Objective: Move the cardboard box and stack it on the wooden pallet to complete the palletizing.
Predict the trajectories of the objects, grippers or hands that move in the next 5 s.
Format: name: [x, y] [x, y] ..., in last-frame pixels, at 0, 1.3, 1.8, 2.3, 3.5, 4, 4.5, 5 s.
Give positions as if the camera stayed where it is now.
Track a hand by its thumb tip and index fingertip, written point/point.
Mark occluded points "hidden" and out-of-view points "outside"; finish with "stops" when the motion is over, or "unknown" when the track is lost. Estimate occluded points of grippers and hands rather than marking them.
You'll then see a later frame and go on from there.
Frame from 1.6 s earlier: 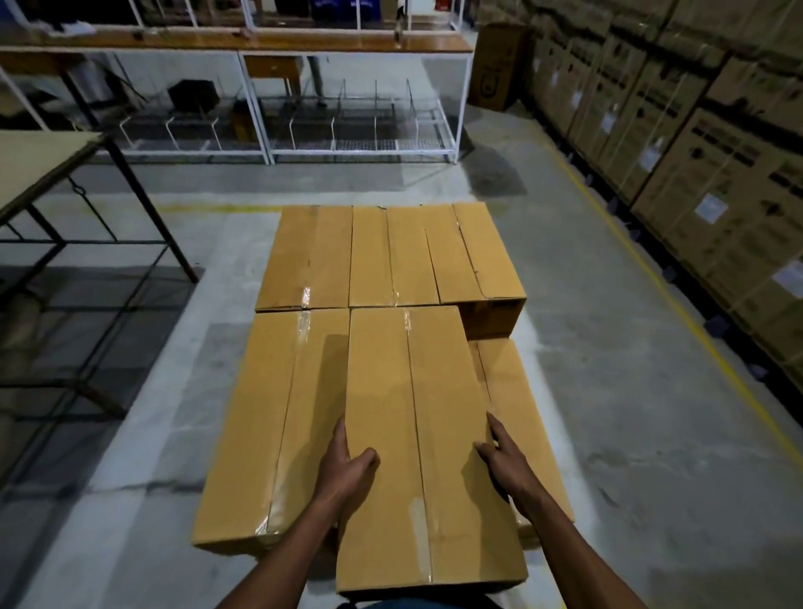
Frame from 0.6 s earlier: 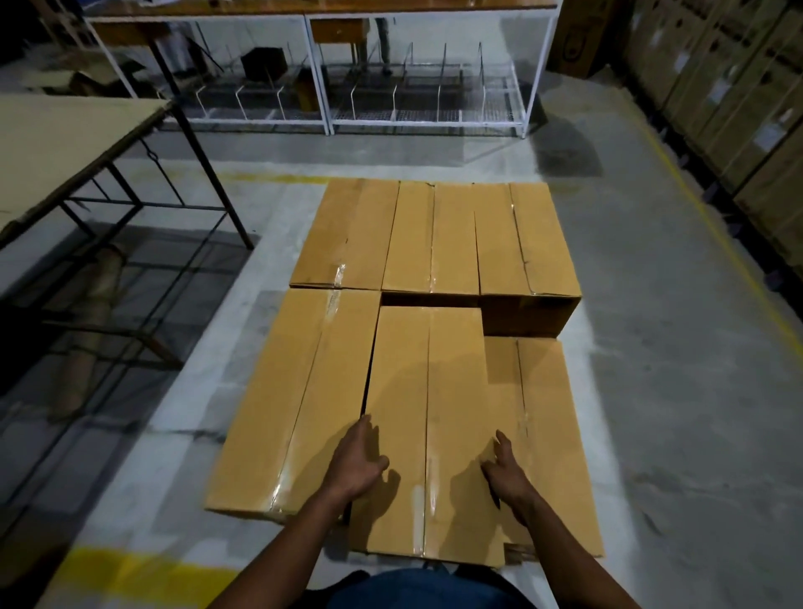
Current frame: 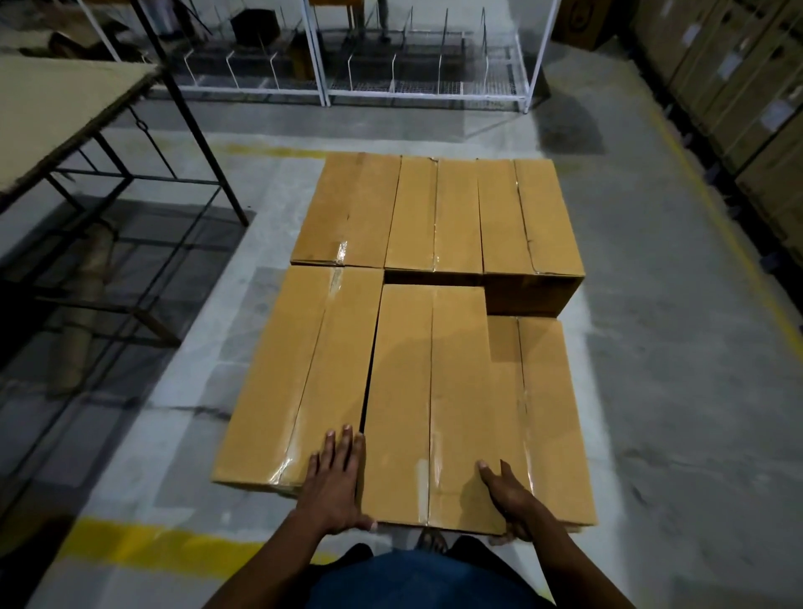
brown taped cardboard box: [432, 396] [431, 377] [430, 376] [440, 393] [440, 393] hidden hidden hidden
left hand: [381, 527]/[354, 433] [345, 487]/[351, 432] [345, 489]/[352, 432] [355, 464]/[346, 423] outside outside outside outside
right hand: [481, 461]/[496, 462] [479, 457]/[494, 440] [481, 459]/[497, 440] [471, 456]/[479, 437] outside outside outside outside

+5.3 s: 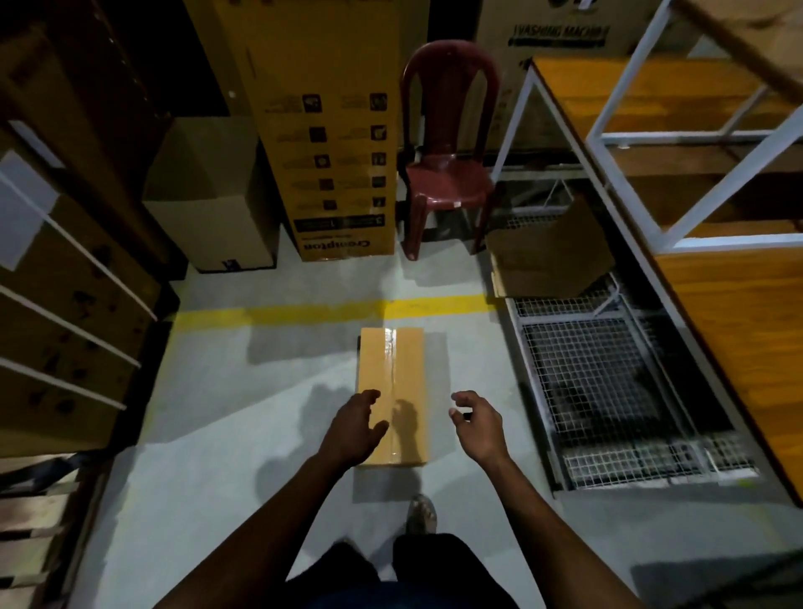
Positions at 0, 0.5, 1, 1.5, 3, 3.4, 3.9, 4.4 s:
brown taped cardboard box: [393, 394] [393, 394] [393, 394] [391, 391] [292, 348] [110, 424] outside outside
left hand: [388, 424]/[377, 392] [379, 389]/[367, 368] [375, 393]/[360, 379] [380, 404]/[360, 397] [221, 383]/[193, 367] [9, 512]/outside outside outside
right hand: [453, 412]/[452, 400] [435, 385]/[436, 376] [407, 387]/[415, 380] [409, 399]/[421, 392] [351, 315]/[354, 288] [176, 361]/[172, 326] outside outside

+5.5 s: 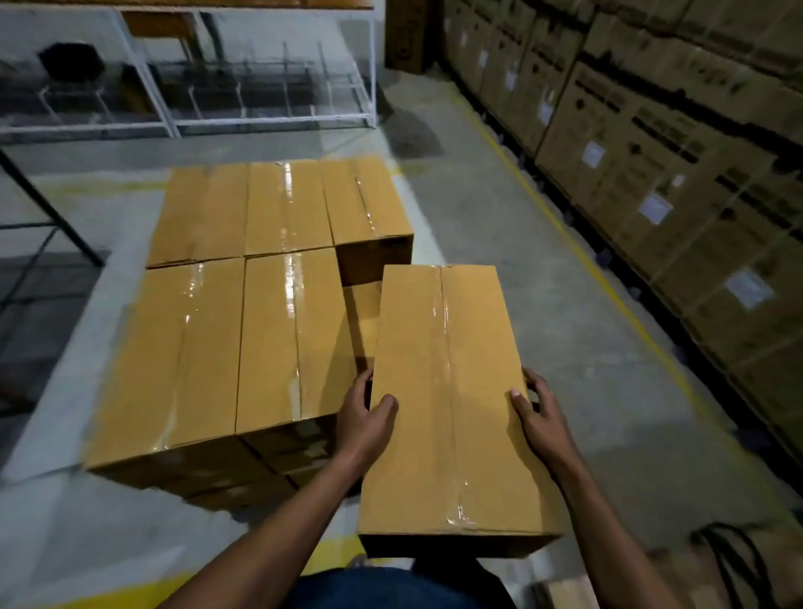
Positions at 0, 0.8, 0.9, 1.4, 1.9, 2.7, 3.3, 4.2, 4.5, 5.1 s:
brown taped cardboard box: [452, 392] [416, 326] [414, 324] [403, 329] [404, 328] [400, 318] [399, 315] stops
left hand: [392, 394]/[374, 366] [378, 333]/[364, 311] [375, 329]/[358, 311] [376, 362]/[348, 338] [383, 421]/[354, 358] [370, 409]/[359, 361] [368, 411]/[357, 361] [364, 409]/[358, 366] [359, 408]/[358, 366] [337, 411]/[358, 367]
right hand: [514, 389]/[523, 369] [462, 307]/[464, 293] [458, 306]/[460, 292] [451, 325]/[457, 314] [445, 354]/[458, 344] [444, 342]/[456, 329] [443, 341]/[453, 325] [445, 348]/[453, 325] [446, 349]/[455, 326] [450, 359]/[458, 331]

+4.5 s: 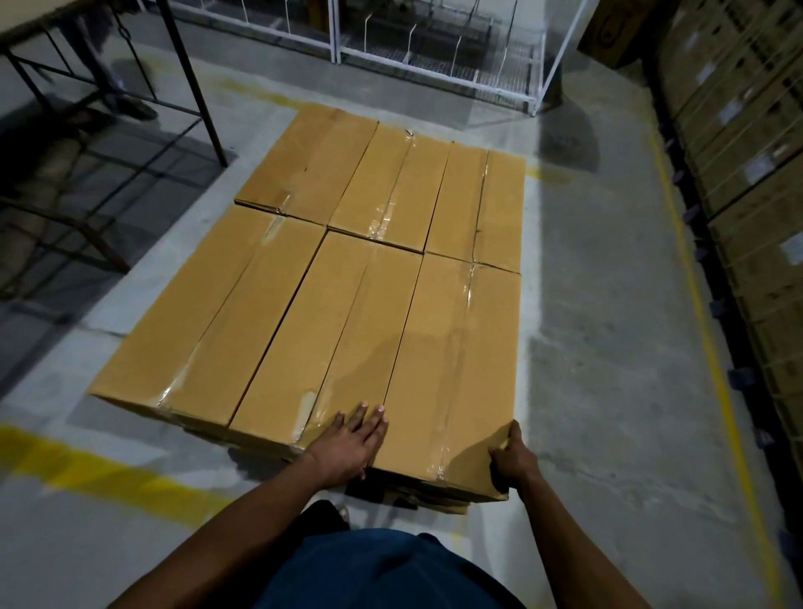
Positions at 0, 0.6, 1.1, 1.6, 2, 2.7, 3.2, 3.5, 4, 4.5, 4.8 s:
left hand: [361, 467]/[382, 416] [336, 456]/[381, 419] [343, 466]/[375, 423] [345, 474]/[352, 431] [280, 464]/[283, 425] [48, 442]/[53, 405] [37, 357]/[52, 323] [54, 321]/[78, 290] [40, 293]/[80, 272] [6, 310]/[50, 290] [39, 341]/[79, 319]
right hand: [492, 446]/[517, 421] [491, 462]/[517, 430] [464, 476]/[488, 440] [413, 470]/[416, 455] [354, 469]/[359, 453] [134, 437]/[149, 421] [88, 347]/[113, 334] [91, 331]/[125, 317] [59, 336]/[95, 332] [20, 380]/[50, 392] [53, 392]/[87, 413]

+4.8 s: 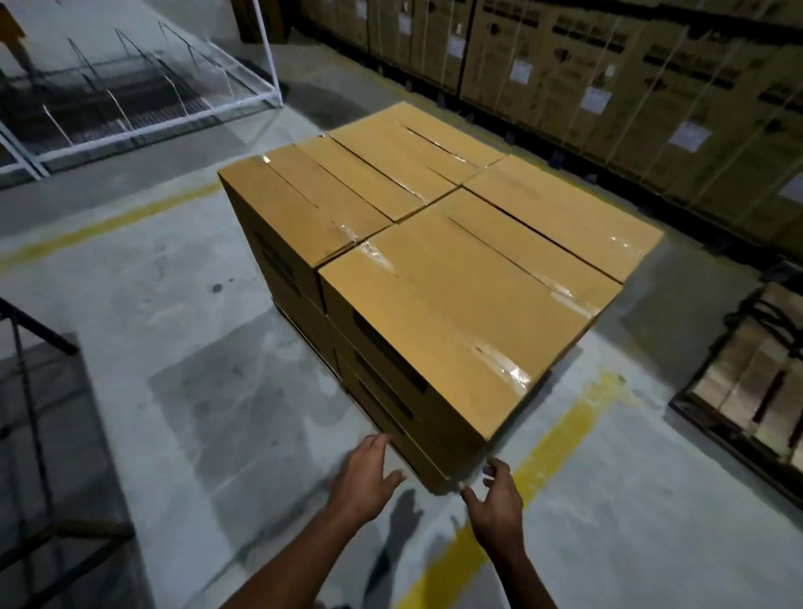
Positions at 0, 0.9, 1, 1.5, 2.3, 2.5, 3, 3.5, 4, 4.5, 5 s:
left hand: [407, 468]/[391, 432] [439, 452]/[404, 414] [441, 453]/[407, 415] [431, 437]/[397, 403] [431, 439]/[398, 403] [428, 439]/[397, 404] [428, 443]/[400, 405] [431, 444]/[402, 407] [428, 441]/[401, 408] [424, 428]/[397, 399] [425, 434]/[397, 401]
right hand: [459, 485]/[489, 466] [451, 454]/[478, 444] [452, 453]/[476, 446] [448, 465]/[479, 450] [455, 456]/[480, 446] [455, 457]/[479, 447] [450, 464]/[477, 448] [454, 461]/[481, 449] [455, 464]/[484, 451] [457, 459]/[484, 448] [455, 457]/[474, 445]

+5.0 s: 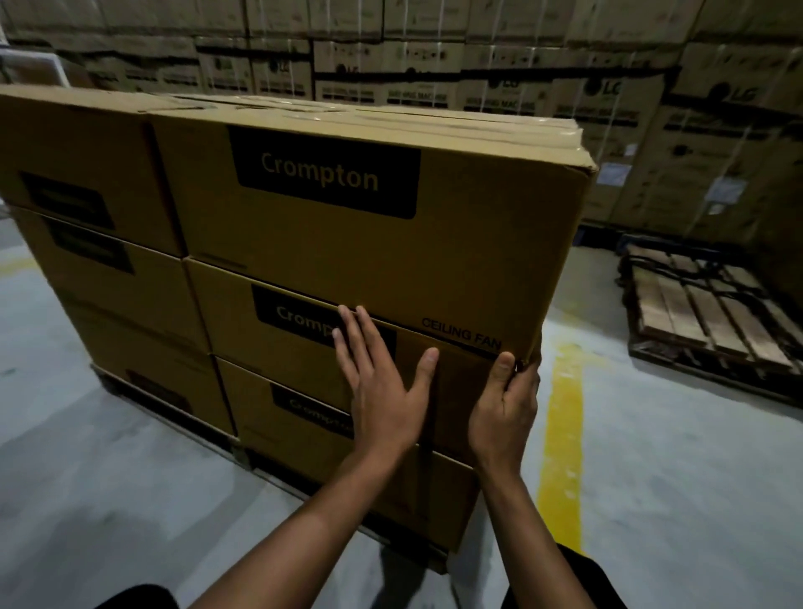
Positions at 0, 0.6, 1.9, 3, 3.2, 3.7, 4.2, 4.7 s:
left hand: [433, 350]/[358, 309] [401, 356]/[345, 314] [208, 260]/[179, 247] [196, 254]/[192, 255] [193, 255]/[191, 255] [191, 255]/[189, 253] [190, 257]/[188, 253] [187, 260]/[181, 250]
right hand: [509, 357]/[527, 331] [524, 359]/[536, 334] [508, 344]/[522, 325] [521, 353]/[521, 344] [521, 353]/[521, 347] [514, 347]/[516, 336] stops

